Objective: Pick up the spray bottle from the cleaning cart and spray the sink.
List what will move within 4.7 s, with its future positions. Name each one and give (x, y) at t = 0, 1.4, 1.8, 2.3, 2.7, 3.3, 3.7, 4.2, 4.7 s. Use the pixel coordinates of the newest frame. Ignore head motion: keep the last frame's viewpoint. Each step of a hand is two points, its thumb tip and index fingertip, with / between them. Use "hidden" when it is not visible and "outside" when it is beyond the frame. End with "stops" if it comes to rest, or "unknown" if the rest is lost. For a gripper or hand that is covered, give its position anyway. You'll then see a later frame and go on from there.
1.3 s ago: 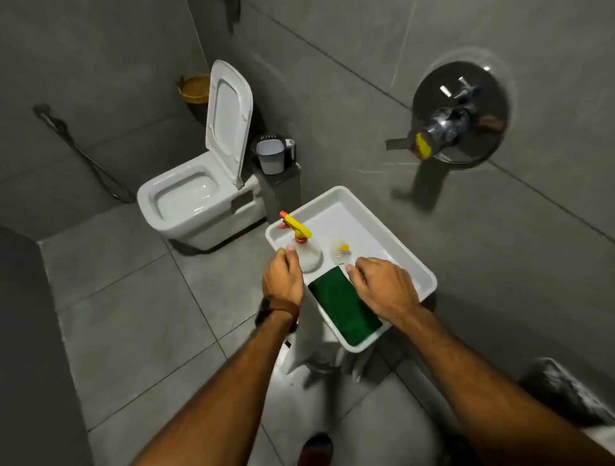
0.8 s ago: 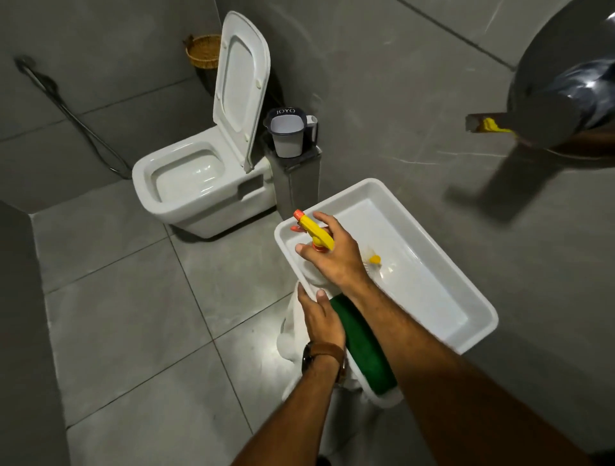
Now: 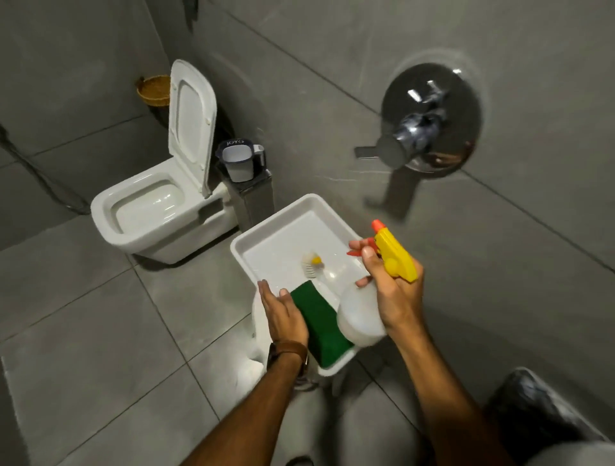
white spray bottle with yellow trigger head: (373, 293) hidden hidden outside outside outside outside outside hidden
left hand: (281, 292)/(263, 282) outside outside outside outside outside outside outside outside
right hand: (367, 249)/(374, 222) outside outside outside outside outside outside outside outside

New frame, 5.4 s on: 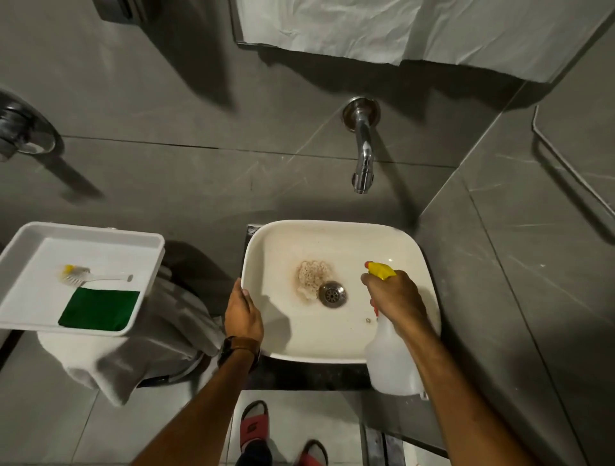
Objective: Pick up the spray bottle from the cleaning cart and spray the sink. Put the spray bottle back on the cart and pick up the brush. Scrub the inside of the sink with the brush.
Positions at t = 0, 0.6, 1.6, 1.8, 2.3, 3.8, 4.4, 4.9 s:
white spray bottle with yellow trigger head: (389, 339) (243, 290) (42, 301) (45, 304) (53, 304) stops
small white and yellow scrub brush: (92, 278) (92, 278) (92, 278) (92, 278) (82, 269) (319, 283) (323, 327) (344, 291)
left hand: (245, 288)/(243, 278) (112, 307)/(109, 298) (26, 316)/(11, 330) (40, 320)/(22, 335) (43, 322)/(19, 334) (248, 295)/(238, 278) stops
right hand: (367, 277)/(363, 268) (170, 250)/(171, 244) outside (2, 311)/outside (85, 266)/(97, 269) (324, 304)/(321, 302) (330, 337)/(326, 331) (346, 303)/(344, 300)

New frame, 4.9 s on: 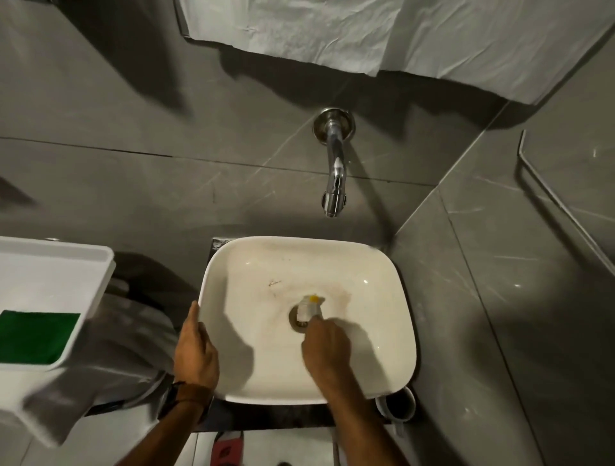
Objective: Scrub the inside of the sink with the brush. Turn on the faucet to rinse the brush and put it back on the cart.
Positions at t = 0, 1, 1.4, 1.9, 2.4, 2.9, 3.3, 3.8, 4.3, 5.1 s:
small white and yellow scrub brush: (314, 317) (329, 290) (275, 286) (335, 325) (293, 317) (299, 308) (287, 342) (304, 353) (344, 300) (331, 279)
left hand: (204, 328)/(193, 305) (205, 328)/(195, 304) (208, 330)/(195, 303) (206, 328)/(194, 304) (204, 327)/(194, 303) (205, 327)/(195, 303) (204, 326)/(194, 304) (213, 318)/(203, 296) (323, 191)/(328, 187) (323, 198)/(326, 193)
right hand: (316, 333)/(313, 328) (320, 314)/(319, 310) (274, 305)/(272, 289) (336, 340)/(334, 338) (300, 336)/(295, 331) (305, 321)/(303, 320) (298, 356)/(294, 348) (309, 368)/(300, 364) (348, 315)/(336, 320) (333, 293)/(326, 292)

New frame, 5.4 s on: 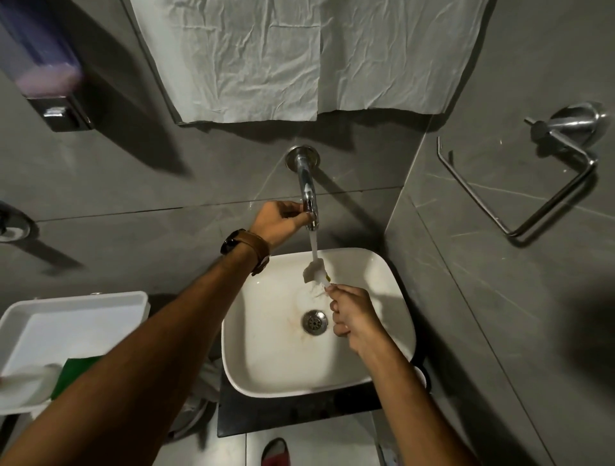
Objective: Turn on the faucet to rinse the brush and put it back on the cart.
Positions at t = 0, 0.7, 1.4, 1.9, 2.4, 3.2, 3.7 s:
small white and yellow scrub brush: (324, 282) (323, 288) (327, 285) (317, 309) (120, 321) (67, 342) (60, 340)
left hand: (313, 215)/(311, 212) (319, 219)/(311, 214) (321, 218)/(304, 216) (296, 229)/(283, 236) (74, 319)/(69, 337) (44, 401)/(12, 417) (41, 394)/(15, 406)
right hand: (330, 291)/(325, 293) (328, 295)/(323, 298) (337, 301)/(334, 301) (321, 307)/(331, 320) (150, 324)/(144, 331) (88, 343)/(90, 332) (101, 336)/(98, 333)

